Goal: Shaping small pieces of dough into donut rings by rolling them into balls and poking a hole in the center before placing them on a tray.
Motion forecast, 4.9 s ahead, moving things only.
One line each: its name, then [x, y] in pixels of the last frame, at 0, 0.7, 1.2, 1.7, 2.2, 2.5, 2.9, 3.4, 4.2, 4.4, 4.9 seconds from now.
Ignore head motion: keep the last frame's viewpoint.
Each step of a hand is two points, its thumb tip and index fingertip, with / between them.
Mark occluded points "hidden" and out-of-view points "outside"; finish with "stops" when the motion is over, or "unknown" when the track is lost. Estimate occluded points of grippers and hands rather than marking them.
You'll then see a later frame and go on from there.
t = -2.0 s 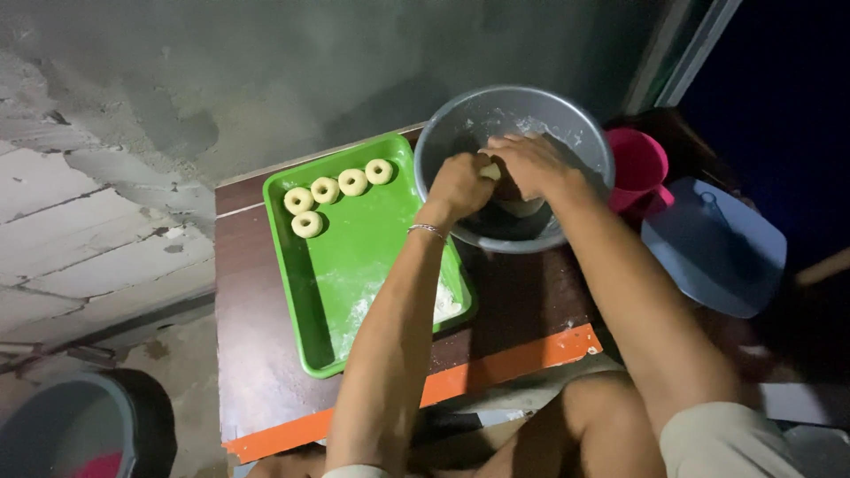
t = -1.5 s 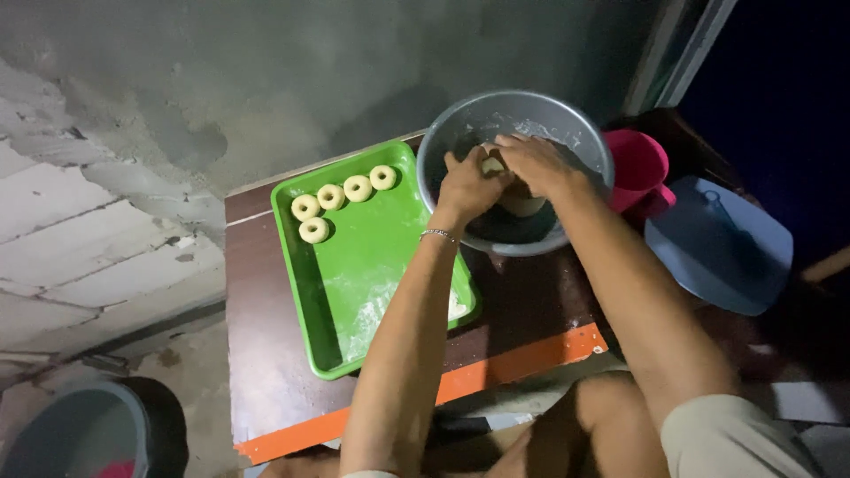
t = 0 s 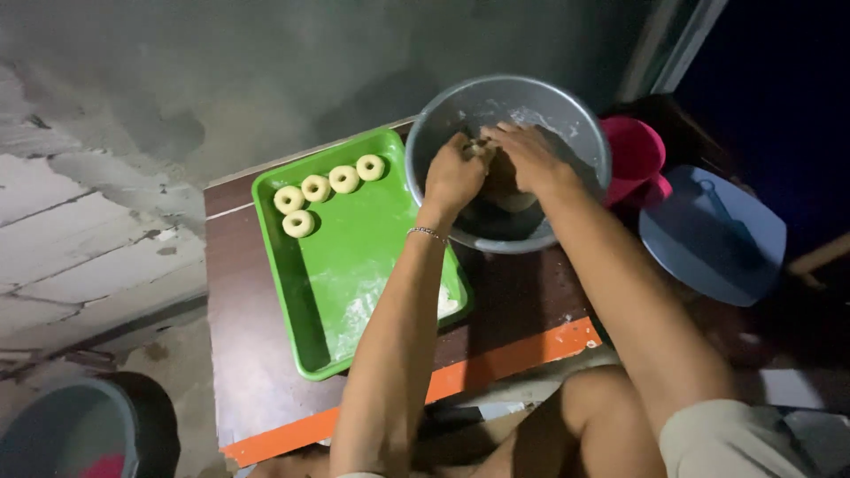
small dough ball: [477, 149] [466, 145] [470, 147] [468, 155] [463, 163] [442, 189] [465, 285] [472, 292] [473, 308] [485, 300] hidden
left hand: [487, 151]/[480, 153] [470, 131]/[446, 127] [478, 142]/[471, 147] [460, 139]/[453, 131] [454, 123]/[459, 140] [451, 188]/[436, 161] [456, 294]/[452, 271] [456, 303]/[459, 301] [438, 310]/[451, 310] [433, 302]/[449, 306] [468, 185]/[458, 169]
right hand: [509, 184]/[490, 131] [484, 181]/[479, 134] [496, 188]/[489, 133] [491, 175]/[486, 144] [472, 182]/[484, 154] [474, 139]/[472, 129] [447, 295]/[439, 279] [457, 291]/[439, 281] [460, 305]/[442, 291] [476, 299]/[459, 285] [419, 365]/[407, 355]

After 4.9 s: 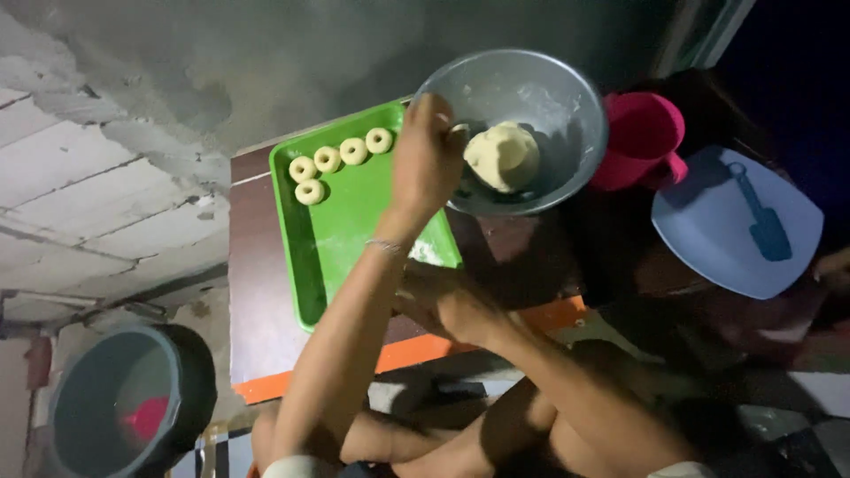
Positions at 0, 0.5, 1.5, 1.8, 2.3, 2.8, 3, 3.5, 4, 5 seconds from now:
small dough ball: hidden hidden [415, 348] [428, 365] [434, 333] [449, 292] [445, 288] [467, 266] [480, 252] hidden
left hand: [459, 136]/[450, 121] [488, 143]/[491, 138] [357, 321]/[401, 306] [347, 334]/[412, 296] [367, 311]/[423, 290] [465, 305]/[450, 283] [453, 306]/[433, 279] [438, 297]/[432, 290] [395, 276]/[395, 275] [483, 143]/[485, 146]
right hand: [404, 297]/[394, 288] [419, 281]/[436, 291] [407, 345]/[393, 326] [440, 357]/[418, 351] [435, 333]/[422, 325] [446, 286]/[427, 265] [429, 268]/[426, 270] [438, 275]/[443, 265] [453, 272]/[460, 259] [433, 291]/[435, 305]

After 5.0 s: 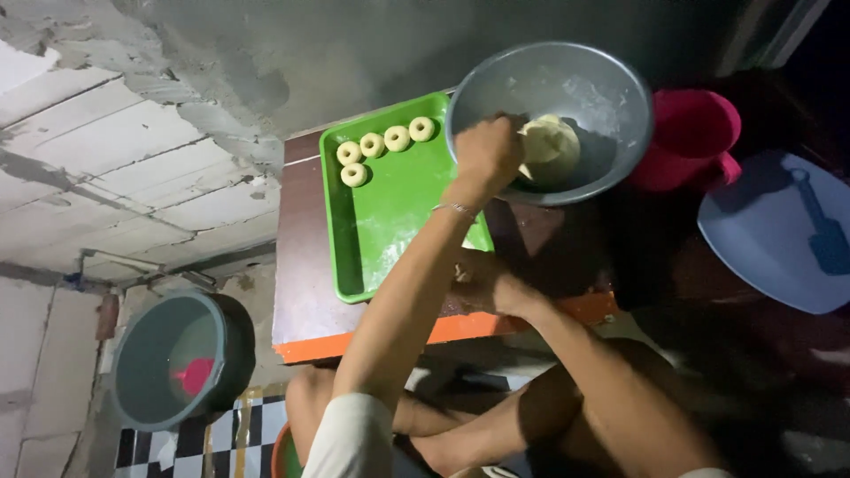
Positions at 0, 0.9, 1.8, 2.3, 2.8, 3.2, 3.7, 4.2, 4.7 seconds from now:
tiny dough scrap: [525, 170] [592, 169] stops
left hand: [518, 135]/[520, 139] [401, 303]/[452, 269] [391, 326]/[439, 282] [393, 328]/[434, 322] [391, 333]/[439, 289] [394, 340]/[442, 309] [389, 347]/[445, 319] [401, 330]/[453, 285] [403, 331]/[453, 287]
right hand: [462, 279]/[464, 293] [464, 343]/[450, 335] [446, 338]/[421, 333] [419, 386]/[406, 356] [447, 326]/[437, 317] [441, 381]/[440, 383] [429, 374]/[419, 363] [475, 352]/[434, 326] [483, 355]/[449, 355]

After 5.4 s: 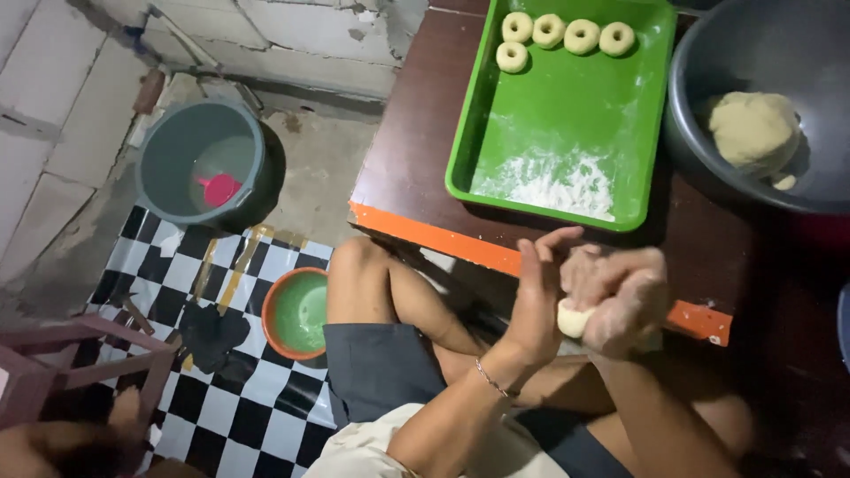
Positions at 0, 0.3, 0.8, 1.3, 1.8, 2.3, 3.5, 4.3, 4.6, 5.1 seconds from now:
small dough ball: [574, 317] [562, 308] [574, 297] [555, 312] [533, 303] hidden [542, 311] [561, 312] [559, 323] [569, 307]
left hand: [513, 242]/[575, 224] [503, 249]/[556, 231] [535, 282]/[568, 222] [492, 236]/[559, 217] [466, 246]/[543, 248] [523, 248]/[572, 226] [473, 245]/[547, 234] [488, 248]/[542, 227] [489, 258]/[550, 252] [506, 256]/[567, 234]
right hand: [633, 276]/[577, 303] [595, 288]/[573, 249] [562, 281]/[590, 250] [570, 286]/[533, 278] [533, 310]/[517, 267] [546, 312]/[523, 285] [574, 326]/[528, 288] [653, 253]/[581, 297] [640, 275]/[572, 270] [631, 299]/[556, 293]

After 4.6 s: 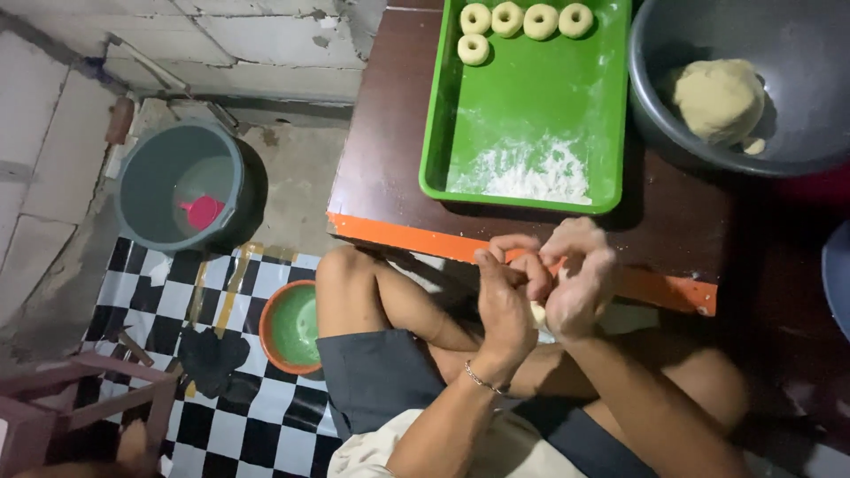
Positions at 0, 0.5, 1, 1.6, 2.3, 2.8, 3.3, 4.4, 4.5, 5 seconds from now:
small dough ball: [541, 313] [546, 297] [531, 305] hidden hidden [523, 302] [539, 316] [535, 304] [534, 303] [534, 315]
left hand: [466, 255]/[527, 241] [479, 253]/[539, 223] [453, 245]/[519, 226] [443, 260]/[506, 240] [435, 257]/[502, 244] [459, 251]/[526, 236] [467, 249]/[538, 229] [485, 254]/[523, 237] [458, 253]/[520, 237] [472, 264]/[534, 235]
right hand: [611, 259]/[547, 259] [603, 284]/[533, 284] [539, 297]/[523, 282] [533, 333]/[499, 320] [520, 328]/[496, 302] [537, 271]/[528, 256] [522, 290]/[521, 295] [553, 273]/[527, 258] [567, 312]/[524, 297] [569, 312]/[528, 269]

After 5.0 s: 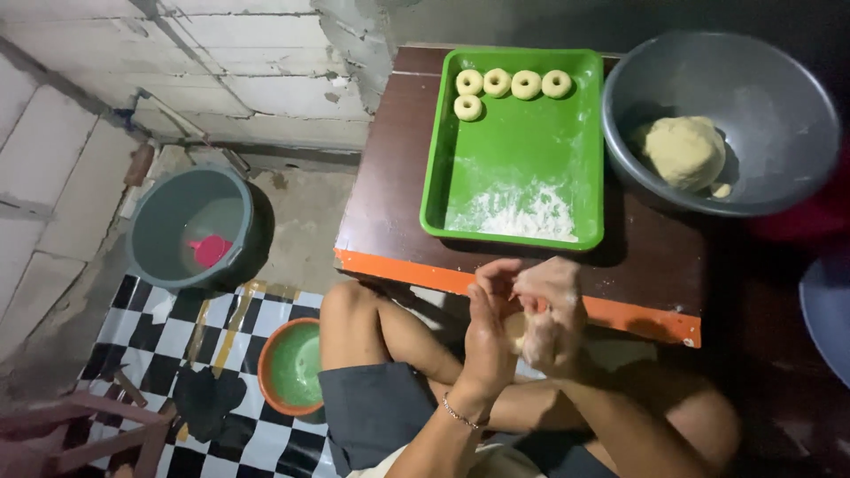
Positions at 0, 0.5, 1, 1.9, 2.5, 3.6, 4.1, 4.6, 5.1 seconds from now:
left hand: [463, 287]/[520, 263] [472, 272]/[530, 268] [453, 281]/[512, 287] [451, 278]/[509, 272] [440, 280]/[494, 288] [457, 285]/[515, 275] [441, 287]/[500, 280] [440, 285]/[496, 292] [455, 293]/[517, 264]
right hand: [548, 327]/[513, 291] [585, 329]/[526, 315] [505, 322]/[508, 315] [511, 318]/[506, 328] [502, 346]/[486, 329] [521, 312]/[504, 310] [535, 348]/[498, 333] [524, 331]/[506, 330] [523, 295]/[515, 268]

